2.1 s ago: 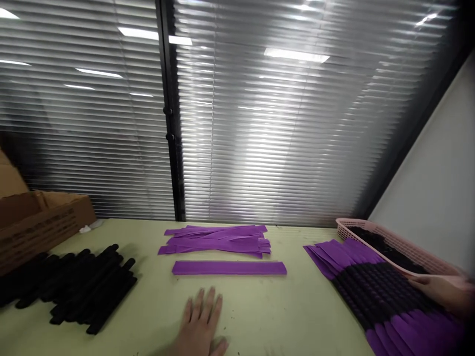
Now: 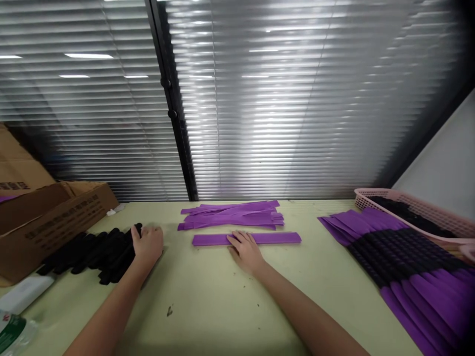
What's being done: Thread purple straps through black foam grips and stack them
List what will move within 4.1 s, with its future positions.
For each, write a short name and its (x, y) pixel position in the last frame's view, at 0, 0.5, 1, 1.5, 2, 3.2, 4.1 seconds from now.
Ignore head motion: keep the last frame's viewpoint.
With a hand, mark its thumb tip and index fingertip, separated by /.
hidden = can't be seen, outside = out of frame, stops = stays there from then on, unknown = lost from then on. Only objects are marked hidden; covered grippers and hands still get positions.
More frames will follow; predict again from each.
black foam grip: (137, 235) (181, 204) (193, 222) (191, 233) (198, 230) (214, 224) (218, 229)
purple strap: (247, 238) (247, 238) (247, 237) (251, 235) (262, 235) (264, 229) (257, 239)
left hand: (154, 237)/(158, 235) (191, 204)/(193, 192) (209, 225)/(210, 215) (213, 242)/(216, 228) (220, 237)/(220, 228) (225, 227)/(234, 214) (234, 230)/(238, 214)
right hand: (231, 246)/(227, 236) (231, 244)/(226, 236) (234, 241)/(228, 234) (238, 231)/(232, 224) (238, 240)/(231, 225) (246, 232)/(234, 221) (242, 239)/(229, 223)

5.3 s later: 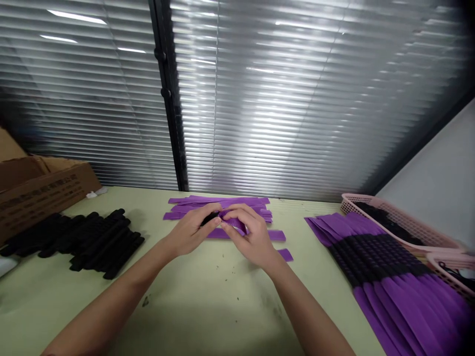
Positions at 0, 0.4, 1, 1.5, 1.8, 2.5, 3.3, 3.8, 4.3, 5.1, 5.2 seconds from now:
black foam grip: (204, 221) (206, 223) (210, 229) (205, 219) (208, 221) (209, 224) (209, 226) (202, 224) stops
purple strap: (245, 232) (248, 233) (255, 240) (254, 227) (256, 230) (249, 232) (247, 234) (247, 243) (255, 243) (253, 235) (257, 235)
left hand: (220, 219)/(224, 213) (222, 223)/(225, 216) (224, 226)/(221, 233) (220, 222)/(223, 214) (220, 226)/(224, 212) (219, 226)/(226, 217) (222, 230)/(226, 220) (217, 230)/(221, 218) (207, 232)/(208, 227) stops
right hand: (225, 224)/(222, 219) (226, 226)/(221, 225) (226, 230)/(221, 234) (232, 225)/(226, 217) (236, 225)/(231, 223) (235, 226)/(230, 226) (232, 230)/(225, 227) (232, 230)/(224, 221) (237, 226)/(227, 220) (234, 236)/(226, 230) (235, 239)/(226, 225)

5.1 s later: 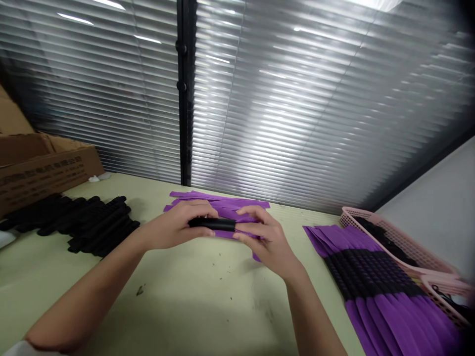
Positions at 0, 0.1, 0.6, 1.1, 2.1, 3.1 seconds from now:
purple strap: (257, 237) (262, 238) (258, 241) (256, 226) (260, 236) (259, 233)
left hand: (216, 232)/(217, 226) (214, 230)/(215, 225) (214, 230)/(215, 225) (218, 237)/(225, 229) (219, 234)/(229, 226) (217, 236)/(234, 222)
right hand: (238, 235)/(230, 229) (239, 239)/(232, 224) (246, 231)/(236, 225) (238, 237)/(234, 241) (244, 242)/(238, 234) (254, 234)/(248, 232)

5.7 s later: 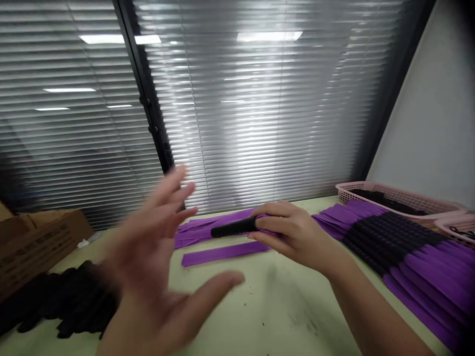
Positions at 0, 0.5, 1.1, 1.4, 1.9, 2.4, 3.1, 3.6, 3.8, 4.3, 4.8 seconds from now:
black foam grip: (236, 227) (231, 226) (233, 227) (236, 231) (240, 234) (239, 233) (233, 227) (232, 222) (228, 221) (225, 218) (233, 212)
purple strap: (275, 231) (271, 239) (275, 230) (276, 232) (274, 239) (270, 228) (271, 235) (272, 231) (278, 227) (288, 222) (294, 210)
left hand: (222, 264)/(196, 203) (234, 235)/(246, 218) (229, 237)/(248, 217) (229, 242)/(249, 220) (233, 245)/(254, 224) (234, 242)/(253, 223) (236, 236)/(250, 218) (233, 232)/(246, 213) (230, 229)/(243, 211) (225, 227)/(229, 212) (221, 223)/(228, 217)
right hand: (253, 234)/(256, 236) (247, 239)/(243, 231) (253, 233)/(250, 229) (258, 239)/(256, 236) (256, 241)/(256, 241) (248, 241)/(253, 241) (254, 230)/(249, 233) (252, 233)/(244, 225) (257, 227)/(245, 219) (268, 217)/(259, 213) (273, 208)/(270, 207)

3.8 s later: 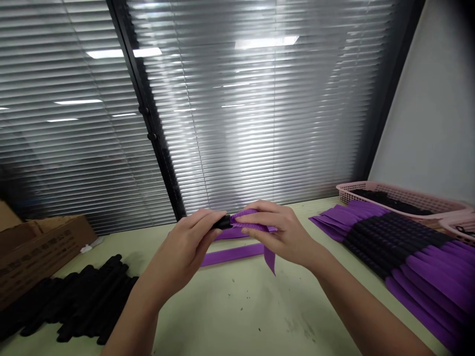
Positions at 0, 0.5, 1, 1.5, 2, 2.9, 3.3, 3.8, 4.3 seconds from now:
black foam grip: (218, 223) (216, 221) (223, 215) (228, 216) (244, 221) (245, 242) (237, 233) (234, 225) (239, 223)
purple strap: (266, 229) (274, 223) (280, 212) (280, 209) (271, 239) (288, 267) (278, 251) (271, 245) (263, 250)
left hand: (219, 232)/(232, 214) (215, 230)/(220, 215) (211, 226)/(219, 220) (218, 228)/(223, 218) (225, 234)/(224, 207) (209, 226)/(218, 223) (207, 217)/(211, 221) (186, 205)/(189, 212) (202, 204)/(197, 192)
right hand: (246, 229)/(234, 221) (255, 220)/(245, 216) (261, 210)/(257, 209) (260, 207)/(256, 204) (246, 229)/(243, 227) (251, 254)/(241, 267) (240, 250)/(236, 251) (238, 234)/(240, 235) (239, 229)/(238, 238)

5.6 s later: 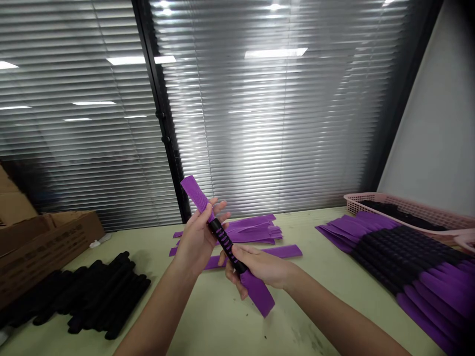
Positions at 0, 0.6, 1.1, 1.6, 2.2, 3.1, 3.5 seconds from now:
black foam grip: (227, 246) (226, 240) (232, 233) (232, 232) (225, 218) stops
purple strap: (227, 246) (226, 240) (237, 239) (232, 232) (229, 220) (227, 220) (225, 220)
left hand: (209, 201)/(215, 197) (203, 201)/(209, 198) (212, 207)/(209, 200) (211, 206)/(204, 207) (200, 201)/(200, 193) (193, 202)/(196, 194) (191, 201)/(194, 193)
right hand: (229, 245)/(224, 267) (226, 253)/(231, 257) (237, 238)/(235, 254) (232, 248)/(237, 251) (240, 235)/(246, 227) (238, 235)/(248, 235) (237, 235)/(241, 230)

